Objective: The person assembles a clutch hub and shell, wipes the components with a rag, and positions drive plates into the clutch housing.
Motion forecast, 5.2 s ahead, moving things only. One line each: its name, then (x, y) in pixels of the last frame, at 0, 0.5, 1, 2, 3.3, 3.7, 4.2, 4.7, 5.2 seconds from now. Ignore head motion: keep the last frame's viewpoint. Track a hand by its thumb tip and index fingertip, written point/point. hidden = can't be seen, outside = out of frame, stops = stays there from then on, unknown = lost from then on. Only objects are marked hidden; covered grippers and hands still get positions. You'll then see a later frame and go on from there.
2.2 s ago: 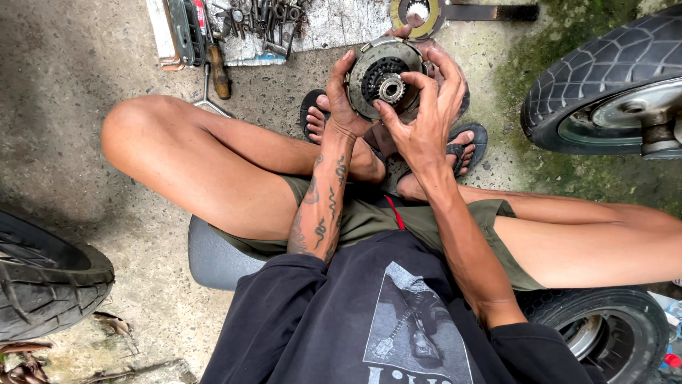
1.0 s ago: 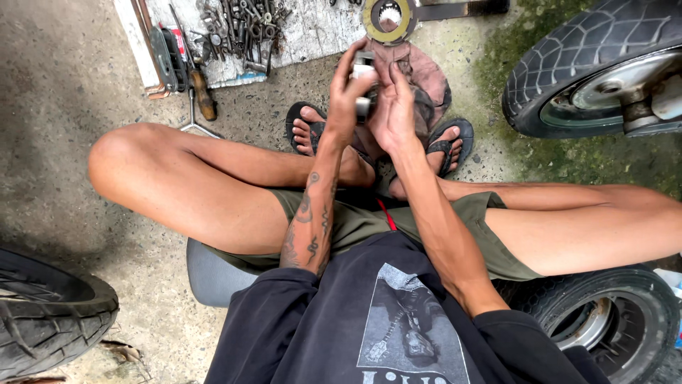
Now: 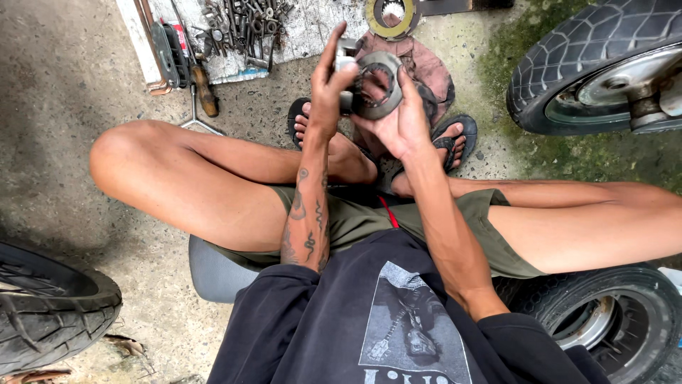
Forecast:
round clutch housing with splined hub: (347, 75) (329, 74) (353, 79) (351, 84) (349, 86) (348, 84) (355, 86) stops
toothed steel clutch plate: (376, 85) (389, 86) (357, 82) (350, 87) (423, 69) (413, 68) (386, 164) (378, 164) (378, 162)
left hand: (354, 67)/(341, 22) (290, 61)/(323, 19) (310, 64)/(337, 53) (311, 70)/(355, 24) (301, 65)/(358, 28) (305, 68)/(351, 24) (314, 63)/(371, 33) (314, 64)/(373, 31) (314, 60)/(367, 32)
right hand: (402, 71)/(371, 68) (422, 73)/(402, 60) (365, 81)/(374, 45) (366, 79)/(381, 44) (451, 65)/(449, 67) (438, 71)/(431, 68) (360, 109)/(366, 68) (357, 113)/(365, 72) (355, 111)/(361, 69)

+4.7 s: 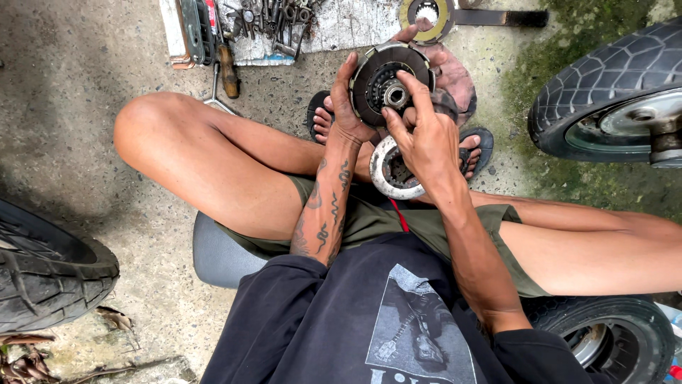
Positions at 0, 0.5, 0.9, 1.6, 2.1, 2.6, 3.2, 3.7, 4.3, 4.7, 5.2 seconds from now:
toothed steel clutch plate: (403, 165) (402, 163) (399, 161) (399, 159) (398, 158) (398, 156) (394, 155) (456, 116) (409, 90) (403, 92) (400, 90)
left hand: (355, 57)/(417, 31) (353, 53)/(409, 31) (351, 53)/(367, 54) (356, 55)/(414, 33) (350, 55)/(363, 57) (355, 54)/(378, 55) (352, 54)/(371, 56) (354, 48)/(414, 29) (361, 51)/(412, 33) (364, 53)/(409, 37) (364, 53)/(405, 40)
right hand: (388, 111)/(402, 71) (387, 109)/(399, 67) (383, 106)/(400, 72) (382, 106)/(406, 79) (382, 105)/(403, 76) (381, 101)/(406, 83) (379, 100)/(406, 85) (507, 57)/(455, 69) (427, 81)/(423, 77) (427, 80)/(427, 66) (434, 79)/(428, 70)

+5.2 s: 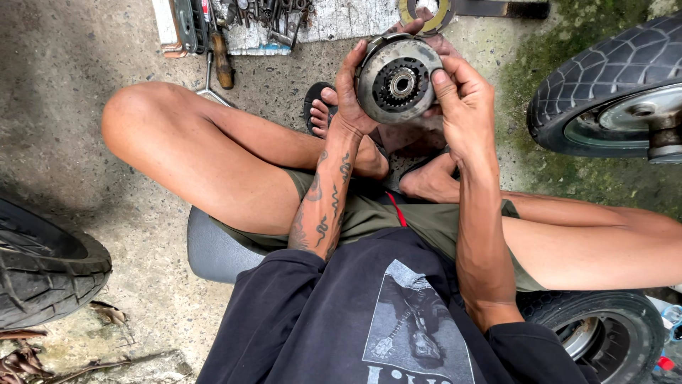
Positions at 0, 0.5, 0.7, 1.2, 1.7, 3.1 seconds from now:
toothed steel clutch plate: (400, 82) (403, 78) (414, 77) (481, 113) (467, 122) (400, 78)
left hand: (363, 43)/(406, 30) (363, 40)/(414, 22) (362, 39)/(417, 22) (362, 41)/(416, 23) (363, 38)/(420, 20) (365, 39)/(409, 26)
right hand: (435, 71)/(429, 61) (439, 73)/(430, 60) (456, 73)/(448, 58) (448, 89)/(423, 101) (432, 98)/(390, 110) (435, 75)/(430, 70)

